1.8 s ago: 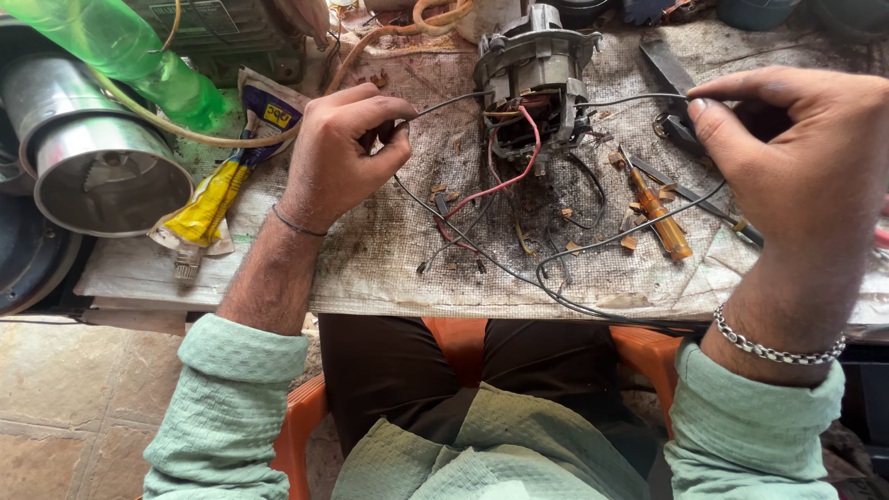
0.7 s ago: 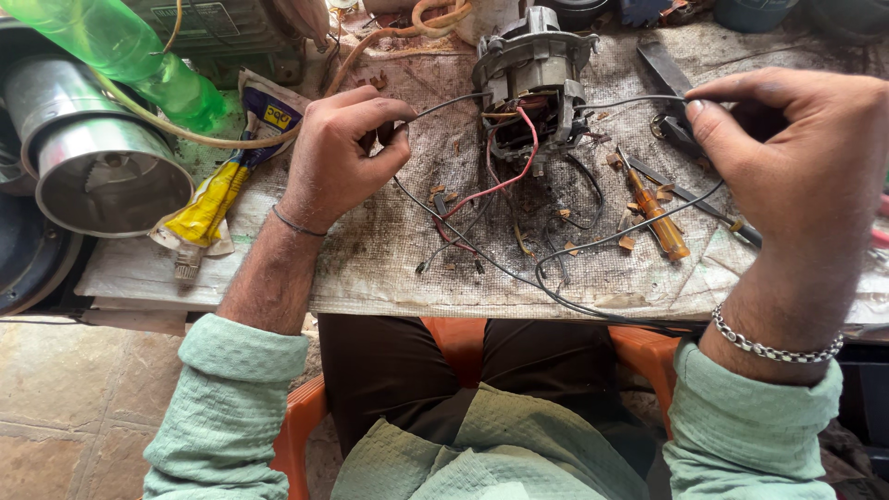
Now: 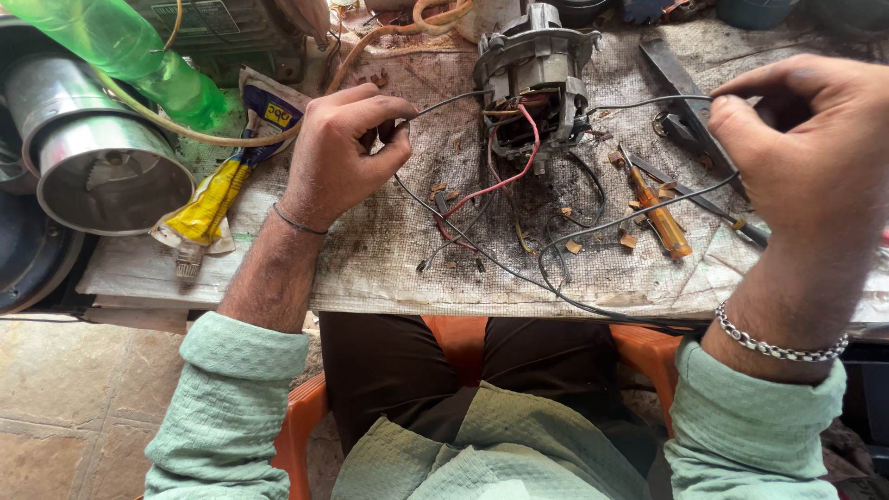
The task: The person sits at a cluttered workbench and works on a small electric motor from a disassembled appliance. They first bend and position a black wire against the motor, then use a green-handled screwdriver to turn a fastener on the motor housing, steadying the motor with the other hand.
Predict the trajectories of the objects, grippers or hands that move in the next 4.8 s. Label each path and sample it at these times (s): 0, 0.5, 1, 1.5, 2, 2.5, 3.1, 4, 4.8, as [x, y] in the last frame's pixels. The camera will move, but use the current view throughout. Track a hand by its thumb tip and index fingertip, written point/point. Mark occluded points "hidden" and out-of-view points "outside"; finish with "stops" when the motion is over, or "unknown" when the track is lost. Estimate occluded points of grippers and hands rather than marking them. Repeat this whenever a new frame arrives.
black wire lead: [414, 115] [432, 112] [433, 108] [439, 110] [440, 120] [453, 124] [471, 134] [464, 167] [481, 188]
black wire lead: [702, 97] [714, 100] [718, 94] [726, 98] [724, 99] [782, 200] [729, 230] [649, 284] [660, 312]
left hand: [402, 134]/[409, 111] [421, 129]/[429, 109] [420, 127]/[428, 105] [428, 127]/[436, 106] [427, 136]/[435, 116] [443, 140]/[451, 121] [460, 150]/[468, 130] [452, 183]/[460, 165] [470, 202]/[478, 185]
right hand: [720, 100]/[720, 98] [739, 100]/[739, 89] [738, 93]/[740, 90] [748, 96]/[749, 90] [753, 105]/[750, 94] [813, 184]/[774, 161] [729, 223]/[723, 201] [671, 297]/[658, 275] [687, 329]/[672, 307]

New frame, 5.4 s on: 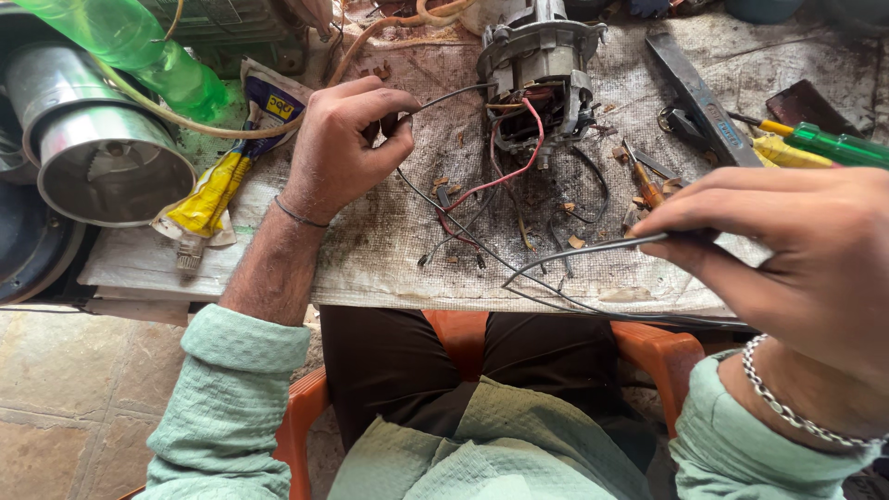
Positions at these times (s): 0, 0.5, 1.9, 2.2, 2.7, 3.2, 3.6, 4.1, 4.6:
black wire lead: [418, 108] [477, 109] [440, 116] [434, 112] [455, 131] [440, 112] [432, 111] [353, 17] outside
black wire lead: [632, 242] [657, 226] [619, 240] [611, 239] [607, 228] [570, 254] [546, 250] [508, 228] hidden
left hand: [405, 129]/[412, 107] [457, 128]/[465, 107] [428, 133]/[435, 113] [424, 131]/[431, 111] [440, 138]/[447, 122] [428, 128]/[437, 109] [425, 127]/[431, 108] [341, 43]/[352, 8] outside
right hand: [654, 252]/[640, 229] [676, 248]/[667, 227] [646, 266]/[635, 241] [640, 266]/[624, 240] [618, 245]/[613, 226] [579, 245]/[565, 229] [552, 236]/[542, 222] [530, 210]/[497, 181] unknown

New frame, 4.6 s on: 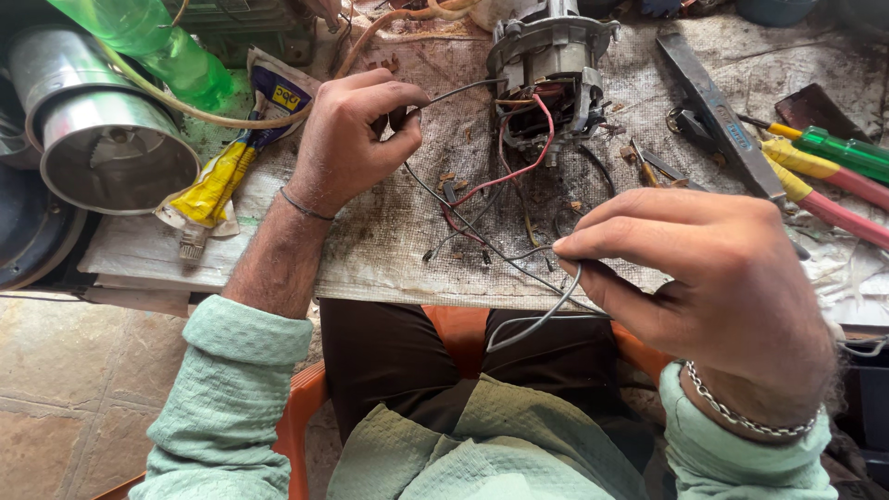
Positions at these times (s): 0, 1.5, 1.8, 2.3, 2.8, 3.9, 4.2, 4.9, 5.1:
black wire lead: [426, 104] [438, 95] [443, 93] [441, 91] [447, 92] [449, 64] [456, 43] stops
black wire lead: [572, 282] [510, 307] [531, 314] [519, 314] [514, 317] [782, 58] [772, 21] [784, 20] [786, 15]
left hand: [411, 122]/[421, 100] [426, 115]/[435, 91] [430, 112]/[440, 89] [430, 111]/[439, 86] [435, 112]/[445, 88] [437, 86]/[447, 57] [441, 67]/[451, 37] [443, 59]/[453, 30] [442, 58]/[452, 31]
right hand: [584, 275]/[573, 249] [511, 300]/[495, 271] [528, 307]/[509, 275] [523, 307]/[503, 275] [513, 312]/[499, 275] [795, 79]/[809, 56] [792, 45]/[802, 20] [808, 40]/[817, 16] [809, 40]/[819, 15]

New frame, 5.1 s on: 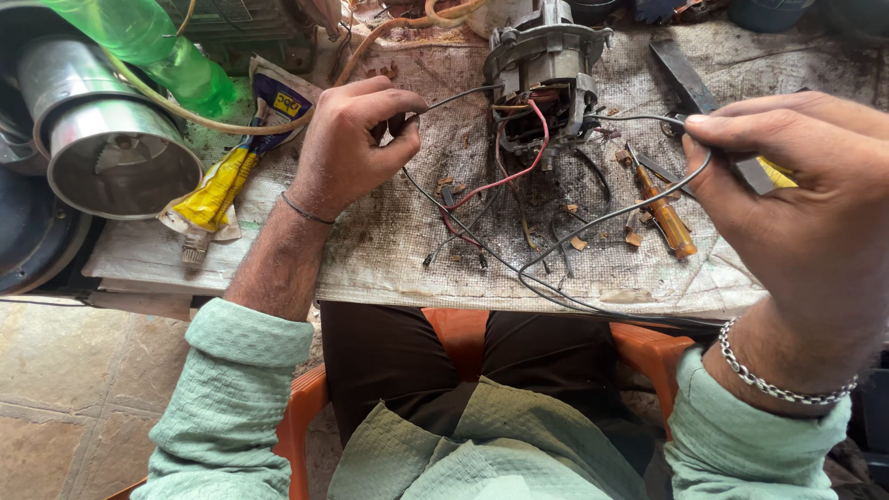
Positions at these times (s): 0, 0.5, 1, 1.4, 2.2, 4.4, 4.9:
black wire lead: [425, 111] [424, 108] [425, 102] [425, 102] [463, 220] [565, 338] [602, 315]
black wire lead: [681, 124] [672, 122] [672, 109] [669, 110] outside [677, 337] [674, 308]
left hand: [414, 127]/[421, 106] [413, 124]/[421, 102] [415, 118]/[423, 95] [415, 119]/[423, 96] [444, 276]/[453, 233] [637, 433]/[634, 397] [650, 384]/[643, 346]
right hand: [700, 143]/[703, 128] [686, 133]/[693, 122] [689, 124]/[693, 111] [690, 127]/[694, 112] outside unknown

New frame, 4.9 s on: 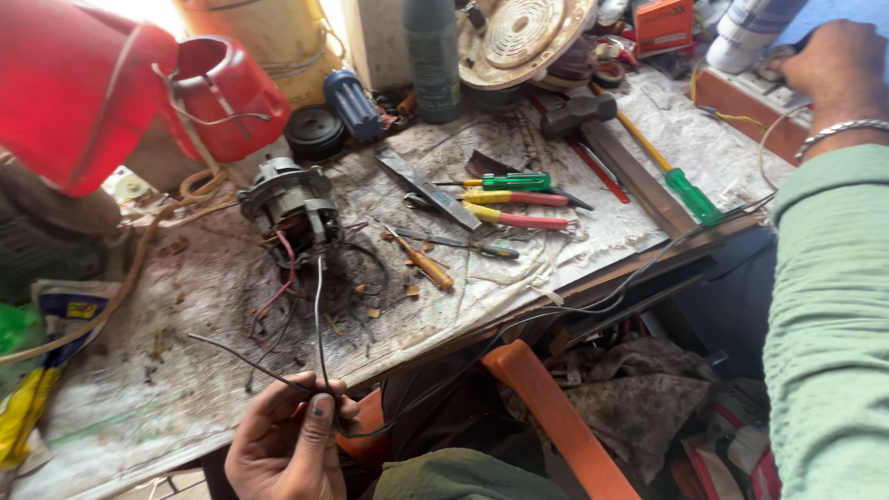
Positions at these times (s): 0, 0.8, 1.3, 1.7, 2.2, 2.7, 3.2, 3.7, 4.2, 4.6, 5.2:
black wire lead: [257, 367] [320, 354] [364, 345] [288, 370] [223, 384] [218, 373] [214, 363] [135, 417] [91, 372] [144, 384] [111, 374]
black wire lead: [320, 337] [436, 339] [383, 361] [312, 383] [231, 407] [209, 404] [238, 348] [256, 330] [199, 318] [247, 299] [232, 306]
white and orange plug with cord: hidden [437, 287] [348, 326] [302, 301] [244, 270] [196, 368] [232, 295] [300, 294] [201, 297] [283, 326] [252, 295]
left hand: [321, 397]/[307, 373] [438, 406]/[434, 372] [405, 444]/[403, 421] [314, 450]/[311, 419] [223, 473]/[232, 449] [188, 457]/[215, 436] [215, 402]/[236, 392] [224, 369]/[236, 352] [184, 349]/[214, 338] [211, 329]/[218, 311] [209, 336]/[222, 320]
right hand: [733, 60]/[797, 36] [482, 344]/[459, 314] [392, 377]/[380, 363] [321, 352]/[321, 336] [258, 289]/[253, 288] [242, 357]/[217, 348] [275, 324]/[259, 309] [297, 264]/[308, 269] [206, 299]/[195, 288] [268, 271]/[285, 276] [248, 279]/[243, 269]

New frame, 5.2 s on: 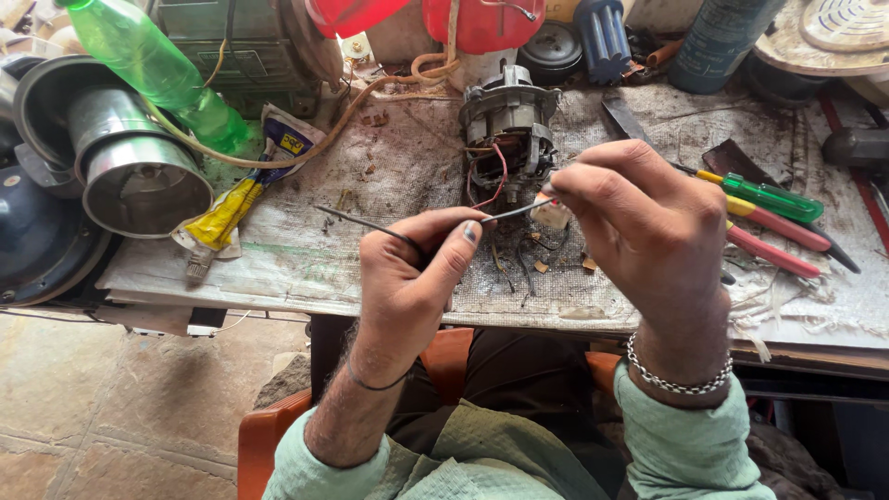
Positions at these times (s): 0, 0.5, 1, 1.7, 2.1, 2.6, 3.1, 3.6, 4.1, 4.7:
black wire lead: [375, 226] [375, 243] [374, 263] [390, 266] [367, 249] [365, 243] [360, 242] [376, 253] [370, 244] [412, 215]
black wire lead: [514, 212] [520, 216] [521, 220] [534, 227] [522, 214] [516, 218] [514, 217] [523, 233] [517, 221] [497, 193]
white and orange plug with cord: [550, 211] [551, 233] [556, 229] [562, 243] [571, 211] [550, 239] [557, 226] [554, 295] [559, 232] [584, 211]
left hand: [472, 232]/[485, 221] [475, 242]/[488, 227] [480, 244]/[491, 229] [491, 248]/[504, 233] [477, 238]/[490, 224] [468, 237]/[481, 227] [465, 239]/[478, 227] [475, 246]/[488, 235] [472, 242]/[484, 232] [462, 231]/[489, 233]
right hand: [551, 191]/[562, 179] [558, 200]/[574, 182] [575, 176]/[570, 176] [584, 222]/[584, 212] [575, 192]/[582, 172] [577, 218]/[572, 204] [562, 202]/[575, 186] [565, 223]/[569, 234] [560, 213]/[569, 200] [615, 194]/[616, 165]

